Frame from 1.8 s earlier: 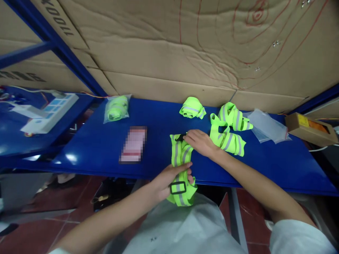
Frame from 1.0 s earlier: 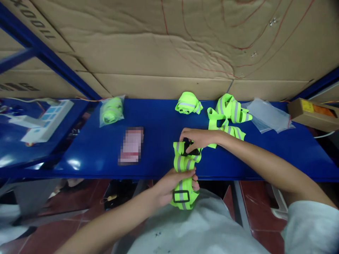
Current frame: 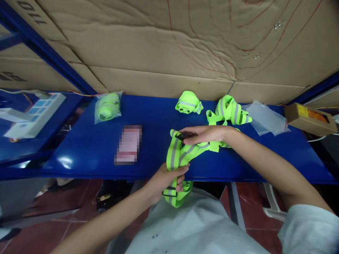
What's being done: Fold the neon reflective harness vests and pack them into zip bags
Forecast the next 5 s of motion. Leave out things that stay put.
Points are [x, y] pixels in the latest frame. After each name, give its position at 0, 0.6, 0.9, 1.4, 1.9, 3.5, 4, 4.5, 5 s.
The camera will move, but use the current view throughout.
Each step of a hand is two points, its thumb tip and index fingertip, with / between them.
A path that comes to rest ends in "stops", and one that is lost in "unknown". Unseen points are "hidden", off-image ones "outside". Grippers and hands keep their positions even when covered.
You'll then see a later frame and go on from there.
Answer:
neon reflective harness vest: [179, 162] [186, 154] [187, 150] [197, 157] [197, 153] [195, 165] [191, 163] [190, 167] [193, 158]
left hand: [191, 167]/[190, 170] [190, 179]/[184, 182] [184, 178]/[179, 182] [175, 207]/[187, 172] [214, 163]/[206, 143] [200, 193]/[202, 187] [196, 151]/[197, 151] [199, 159]/[200, 155] [199, 146]/[200, 143]
right hand: [182, 142]/[177, 137] [198, 127]/[194, 133] [209, 126]/[198, 134] [206, 144]/[199, 152] [184, 115]/[184, 137] [197, 143]/[202, 143] [185, 133]/[179, 129] [183, 148]/[177, 137] [186, 132]/[188, 125]

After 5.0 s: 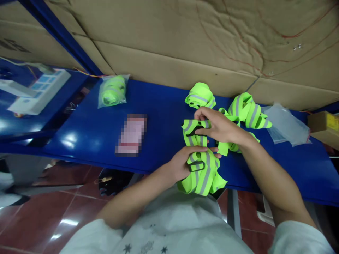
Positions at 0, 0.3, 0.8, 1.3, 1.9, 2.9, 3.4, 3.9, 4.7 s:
neon reflective harness vest: [200, 161] [200, 154] [198, 161] [198, 159] [198, 158] [198, 152] [199, 146] [197, 145] [185, 143]
left hand: [208, 149]/[210, 145] [207, 151]/[209, 147] [201, 143]/[203, 145] [201, 145]/[206, 145] [200, 139]/[205, 144] [207, 152]/[204, 144] [215, 153]/[209, 144] [202, 166]/[202, 160] [197, 143]/[192, 140]
right hand: [195, 131]/[199, 123] [199, 126]/[200, 121] [199, 139]/[188, 135] [193, 140]/[191, 126] [199, 124]/[188, 114] [200, 144]/[192, 129] [192, 139]/[189, 119] [206, 139]/[195, 114] [196, 137]/[172, 126]

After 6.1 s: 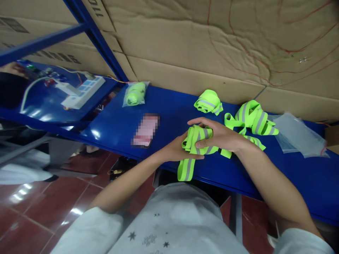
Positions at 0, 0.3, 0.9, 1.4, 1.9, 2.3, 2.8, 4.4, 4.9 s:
neon reflective harness vest: [196, 143] [201, 135] [188, 139] [189, 139] [198, 132] [207, 128] [207, 130] outside [268, 196]
clear zip bag: hidden hidden hidden hidden hidden hidden hidden [330, 138] [260, 164]
left hand: [204, 159]/[204, 138] [207, 148]/[204, 140] [178, 130]/[182, 119] [184, 137]/[187, 129] [190, 128]/[198, 127] [200, 122]/[211, 123] [199, 124]/[208, 126] [337, 154]/[332, 153] [233, 179]/[242, 184]
right hand: [195, 146]/[188, 125] [197, 135]/[194, 116] [199, 141]/[175, 131] [193, 145]/[179, 135] [204, 138]/[196, 124] [198, 138]/[206, 116] [202, 136]/[203, 121] outside [275, 208]/[287, 180]

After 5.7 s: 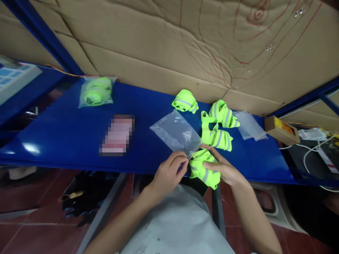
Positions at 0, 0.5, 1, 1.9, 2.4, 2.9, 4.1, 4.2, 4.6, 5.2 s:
neon reflective harness vest: [205, 167] [208, 160] [208, 161] [209, 151] [196, 157] [197, 153] [201, 140] [199, 135] [198, 128] [201, 136]
clear zip bag: [176, 133] [174, 138] [170, 140] [173, 138] [169, 139] [167, 136] [169, 129] [171, 126] [169, 119] [173, 123]
left hand: [185, 162]/[188, 163] [187, 167]/[192, 164] [199, 167]/[201, 147] [194, 147]/[208, 134] [190, 162]/[198, 146] [189, 161]/[198, 144] [197, 148]/[205, 125] [197, 137]/[201, 118] [196, 126]/[194, 108] [206, 130]/[192, 119]
right hand: [203, 164]/[201, 146] [206, 156]/[202, 142] [198, 162]/[194, 145] [213, 156]/[208, 147] [195, 162]/[195, 148] [197, 162]/[195, 151] [201, 131]/[200, 128] [199, 125]/[198, 122] [195, 128]/[198, 116] [201, 135]/[196, 121]

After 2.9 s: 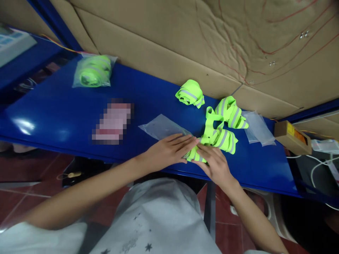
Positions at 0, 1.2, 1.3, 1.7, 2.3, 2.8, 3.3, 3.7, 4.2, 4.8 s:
neon reflective harness vest: [196, 153] [202, 139] [201, 133] [200, 125] [203, 134] [204, 138] [209, 132] [207, 128] [208, 123] [245, 112]
clear zip bag: [165, 131] [167, 123] [168, 119] [168, 113] [173, 119] [173, 113] [177, 114] [176, 114] [166, 106] [171, 105]
left hand: [187, 160]/[199, 143] [197, 147]/[209, 122] [199, 135]/[206, 114] [199, 123]/[199, 102] [210, 129]/[195, 114] [191, 146]/[208, 116] [196, 140]/[208, 112] [198, 132]/[208, 109] [190, 128]/[198, 100] [185, 129]/[190, 108]
right hand: [195, 162]/[194, 151] [204, 129]/[203, 126] [202, 122]/[202, 118] [198, 125]/[202, 111] [204, 134]/[200, 117] [203, 121]/[205, 117] [208, 117]/[211, 117] [213, 115]/[215, 121] [207, 119]/[217, 109] [258, 105]/[249, 102]

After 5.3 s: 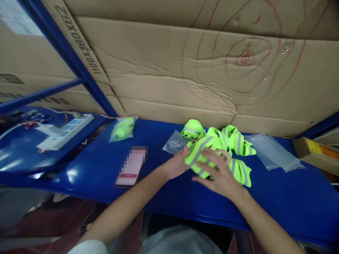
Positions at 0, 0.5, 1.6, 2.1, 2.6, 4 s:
neon reflective harness vest: [207, 152] [197, 154] [211, 153] [192, 154] [202, 166] [208, 168]
left hand: [189, 143]/[206, 142] [189, 136]/[193, 136] [205, 161]/[206, 143] [189, 145]/[188, 140] [195, 152]/[194, 155] [188, 148]/[187, 144]
right hand: [196, 176]/[197, 162] [201, 169]/[199, 159] [220, 167]/[217, 166] unknown

